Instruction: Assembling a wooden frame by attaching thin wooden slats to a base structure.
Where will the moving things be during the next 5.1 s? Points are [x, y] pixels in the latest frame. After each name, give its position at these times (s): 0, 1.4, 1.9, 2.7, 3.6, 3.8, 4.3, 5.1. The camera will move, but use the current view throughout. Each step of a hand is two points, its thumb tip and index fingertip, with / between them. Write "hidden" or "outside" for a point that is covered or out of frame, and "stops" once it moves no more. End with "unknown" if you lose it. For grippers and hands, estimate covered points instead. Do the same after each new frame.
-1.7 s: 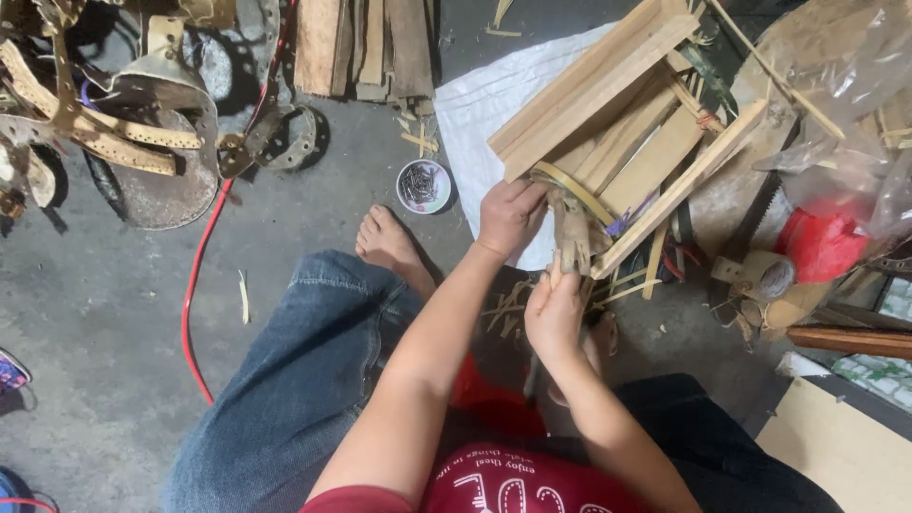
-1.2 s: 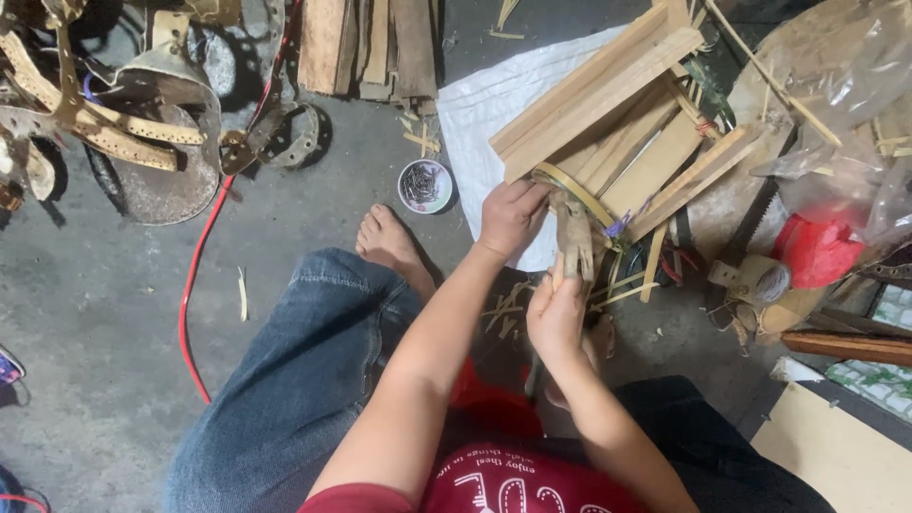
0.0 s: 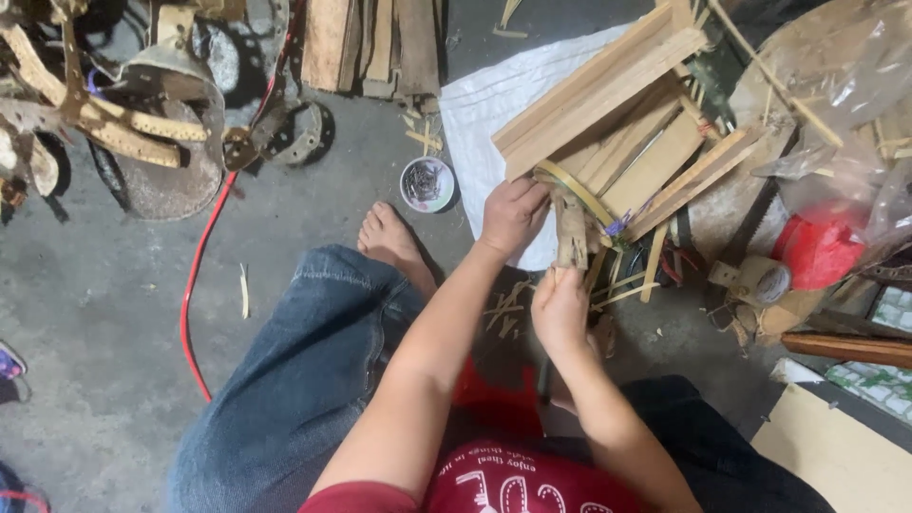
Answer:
claw hammer: [567, 259] [576, 264] [572, 265] [578, 252] [580, 263] [583, 257] [577, 253] [586, 259]
right hand: [550, 275]/[555, 275] [558, 279]/[564, 285] [556, 277]/[561, 287] [558, 268]/[565, 271] [554, 264]/[560, 270] [559, 267]/[570, 251] [557, 267]/[571, 245] [563, 269]/[577, 246]

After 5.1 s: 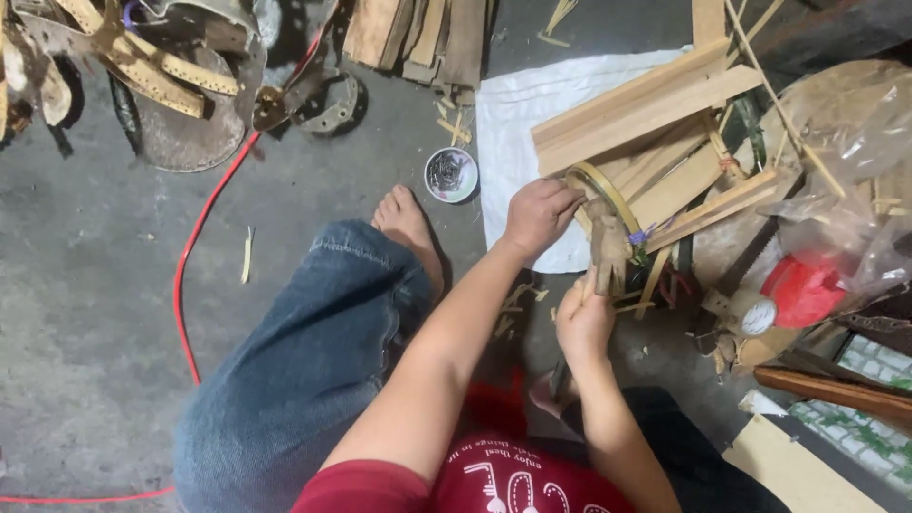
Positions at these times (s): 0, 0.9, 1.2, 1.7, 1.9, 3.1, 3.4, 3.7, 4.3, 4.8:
claw hammer: [603, 266] [590, 262] [597, 282] [574, 294] [575, 298] [594, 278] [586, 273] [579, 261] [594, 277] [596, 282]
wooden slat frame with bamboo hoops: [657, 155] [654, 155] [655, 156] [654, 162] [644, 166] stops
left hand: [581, 197]/[577, 198] [578, 201]/[576, 198] [581, 197]/[577, 195] [582, 198]/[579, 192] [572, 201]/[570, 192] [573, 205]/[568, 204] [570, 210]/[565, 208] [563, 212]/[560, 210] [573, 212]/[571, 209] [578, 210]/[575, 207]
right hand: [579, 273]/[595, 253] [574, 272]/[585, 261] [573, 294]/[581, 280] [562, 305]/[561, 305] [565, 301]/[571, 295] [587, 296]/[592, 286] [574, 291]/[575, 296] [571, 281]/[579, 271] [576, 278]/[582, 273] [573, 292]/[574, 297]

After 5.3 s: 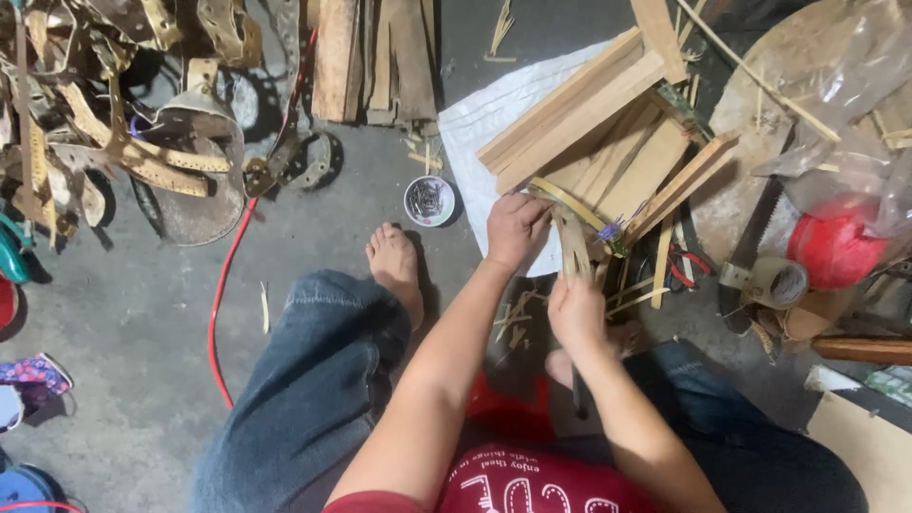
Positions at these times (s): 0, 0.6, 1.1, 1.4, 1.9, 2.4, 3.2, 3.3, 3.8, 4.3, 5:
claw hammer: [576, 264] [586, 266] [584, 258] [589, 256] [591, 258] [592, 262] [587, 263] [584, 247] [589, 253] [591, 252] [630, 299]
left hand: [549, 212]/[549, 209] [550, 212]/[549, 210] [552, 209]/[551, 210] [553, 210]/[551, 210] [552, 209]/[547, 211] [551, 210]/[547, 211] [550, 211]/[546, 211] [551, 211]/[547, 210] [551, 209]/[546, 210] [551, 210]/[546, 210] [527, 210]/[518, 202]
right hand: [561, 277]/[564, 290] [565, 279]/[568, 294] [568, 270]/[572, 289] [568, 268]/[574, 285] [572, 265]/[577, 280] [572, 268]/[577, 269] [562, 261]/[569, 275] [564, 270]/[570, 280] [567, 260]/[575, 263] [573, 265]/[580, 263] [608, 320]/[616, 321]

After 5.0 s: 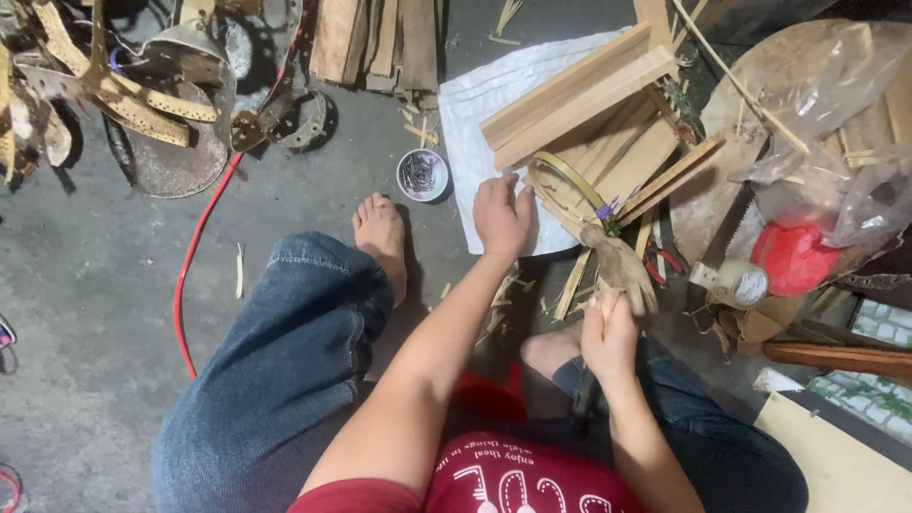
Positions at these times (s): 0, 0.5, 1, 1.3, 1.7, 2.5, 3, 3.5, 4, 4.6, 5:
claw hammer: [616, 285] [698, 273] [668, 263] stops
wooden slat frame with bamboo hoops: [601, 138] [601, 138] [601, 138] [609, 140] [613, 140] [618, 139] [616, 139] [646, 134] [642, 126] [647, 129] [650, 125]
left hand: [525, 190]/[517, 182] [529, 187]/[523, 184] [528, 189]/[524, 183] [540, 197]/[534, 187] [541, 194]/[539, 177] [546, 193]/[546, 174] [525, 184]/[529, 173] [536, 85]/[515, 100] [588, 135]/[598, 84] [583, 145]/[610, 53] [573, 146]/[609, 81]
right hand: [594, 304]/[600, 305] [680, 275]/[697, 272] [653, 261]/[683, 259] [605, 249]/[631, 228] [622, 243]/[638, 229] [577, 187]/[576, 182] [557, 222]/[563, 208] [641, 253]/[637, 251] [649, 210]/[650, 222] [592, 213]/[593, 222] [583, 210]/[603, 202]

